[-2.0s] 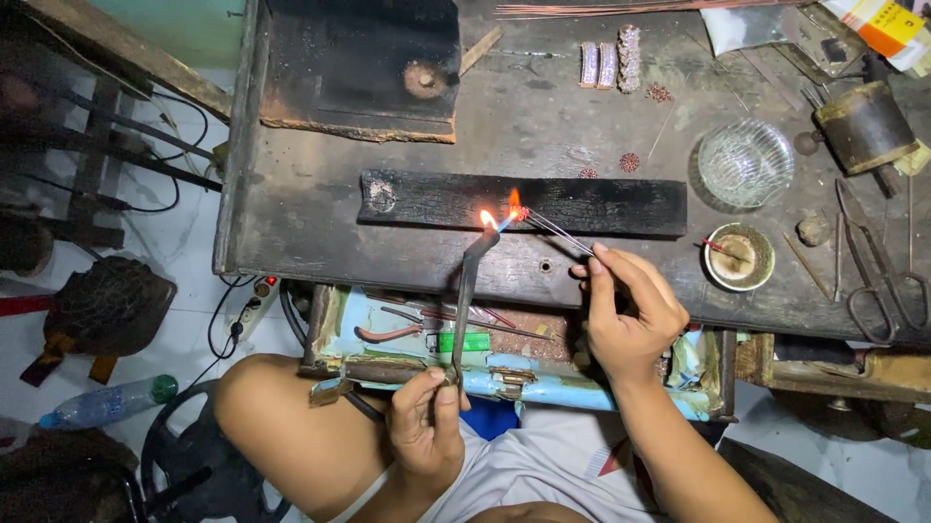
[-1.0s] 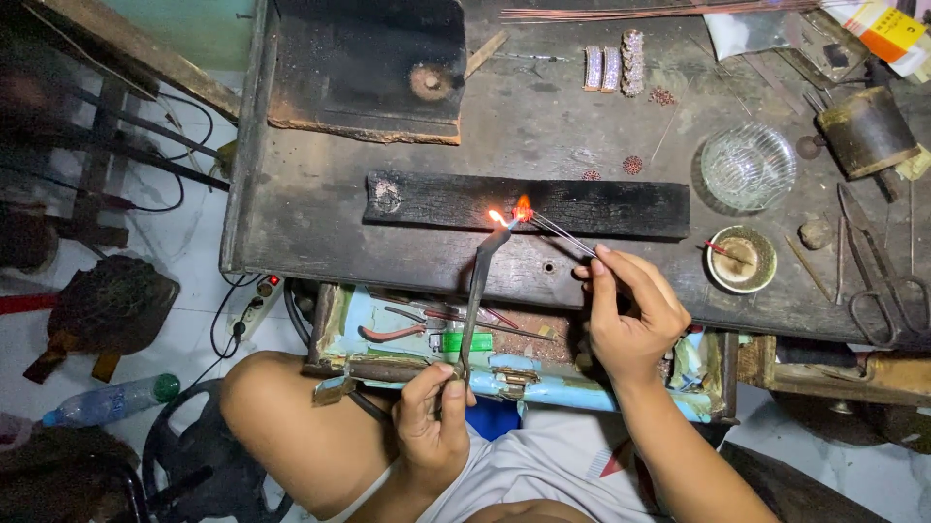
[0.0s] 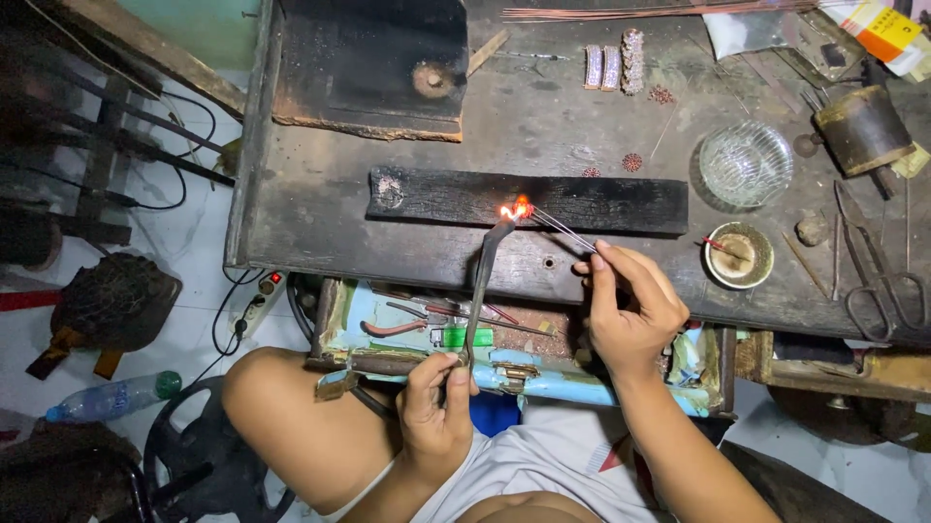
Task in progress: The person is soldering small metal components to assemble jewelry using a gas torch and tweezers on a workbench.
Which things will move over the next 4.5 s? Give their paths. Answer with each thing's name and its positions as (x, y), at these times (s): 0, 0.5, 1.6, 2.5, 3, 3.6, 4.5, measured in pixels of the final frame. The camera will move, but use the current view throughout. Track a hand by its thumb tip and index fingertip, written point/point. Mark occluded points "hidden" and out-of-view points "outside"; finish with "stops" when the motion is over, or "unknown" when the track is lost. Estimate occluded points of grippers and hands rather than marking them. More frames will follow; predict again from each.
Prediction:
gas torch: (477, 298) (469, 300) (220, 63) hidden hidden hidden hidden
metal tweezers: (570, 234) (575, 240) (572, 240) (476, 317) (470, 180) (475, 197) (474, 195)
left hand: (464, 376)/(453, 356) (462, 377)/(449, 358) (203, 107)/(199, 107) (426, 345)/(435, 317) (466, 182)/(472, 167) (463, 200)/(468, 190) (454, 197)/(464, 192)
right hand: (598, 258)/(604, 246) (605, 265)/(609, 252) (592, 266)/(599, 270) (490, 356)/(496, 352) (448, 417)/(466, 402) (458, 423)/(457, 419) (460, 417)/(457, 415)

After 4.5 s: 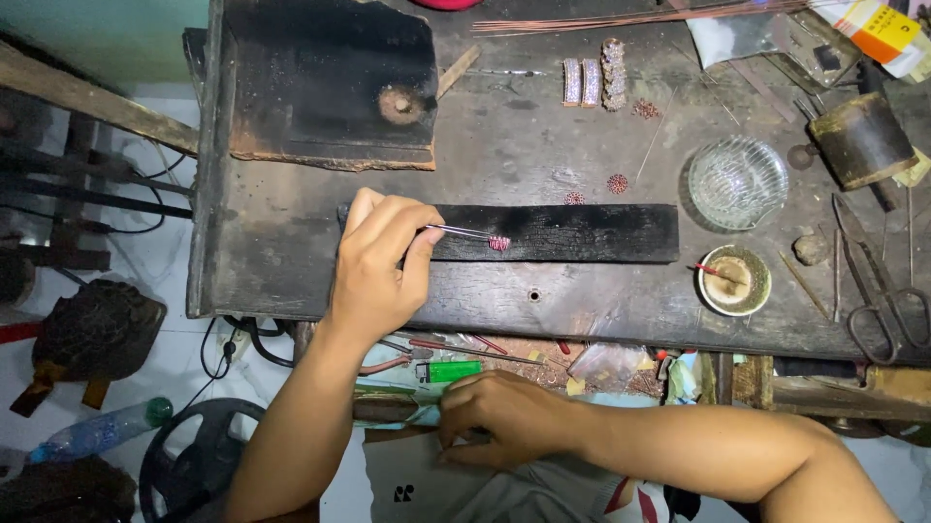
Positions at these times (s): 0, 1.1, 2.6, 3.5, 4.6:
metal tweezers: (454, 230) (461, 233) (458, 234) (456, 239) (410, 222)
left hand: (433, 232)/(442, 227) (435, 234)/(442, 229) (434, 238)/(442, 231) (433, 242)/(439, 242) (413, 231)/(406, 220)
right hand: (453, 455)/(449, 453) (448, 459)/(451, 452) (447, 459)/(450, 456) (453, 467)/(451, 466) (712, 223)/(763, 123)

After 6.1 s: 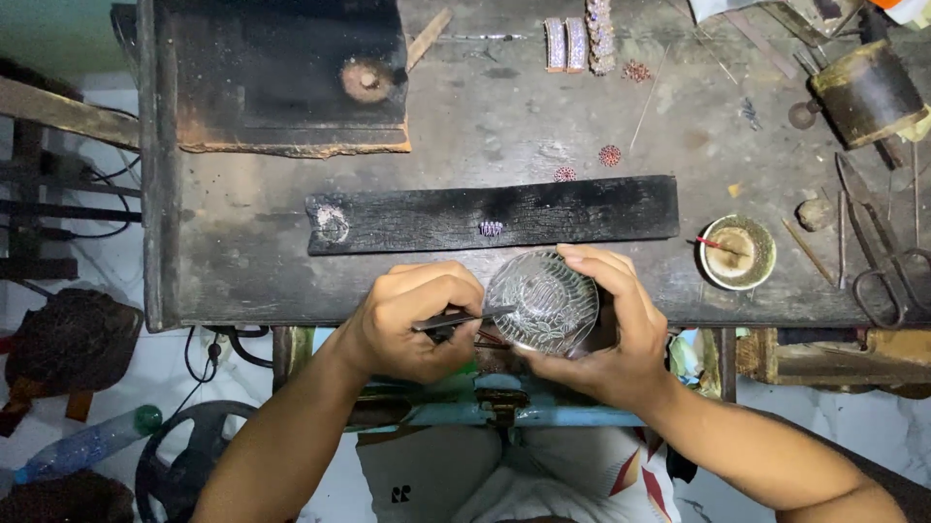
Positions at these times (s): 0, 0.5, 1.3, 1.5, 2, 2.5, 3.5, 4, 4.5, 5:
metal tweezers: (463, 317) (466, 319) (468, 320) (468, 320) (470, 320) (469, 319) (470, 320) (469, 318) (422, 295) (413, 268)
left hand: (473, 324)/(471, 315) (477, 323)/(475, 318) (480, 324)/(478, 318) (479, 325)/(476, 319) (480, 327)/(478, 318) (477, 326)/(478, 317) (481, 328)/(479, 318) (480, 327)/(478, 317) (436, 299)/(431, 295) (423, 268)/(418, 262)
right hand: (527, 347)/(570, 262) (521, 343)/(564, 267) (519, 346)/(560, 271) (519, 347)/(560, 272) stops

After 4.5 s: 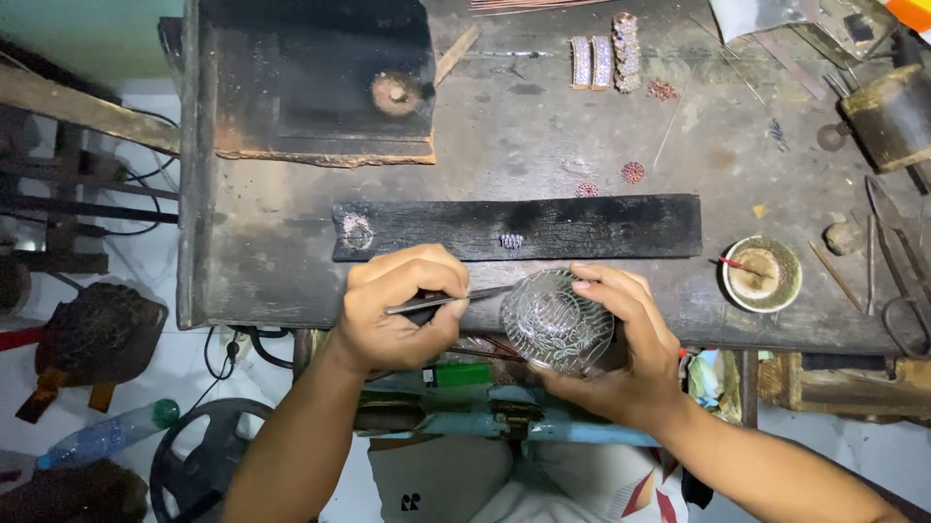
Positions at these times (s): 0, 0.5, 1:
metal tweezers: (448, 299) (440, 272) (449, 270)
left hand: (460, 304)/(457, 299) (449, 273)/(445, 266) (457, 272)/(453, 263)

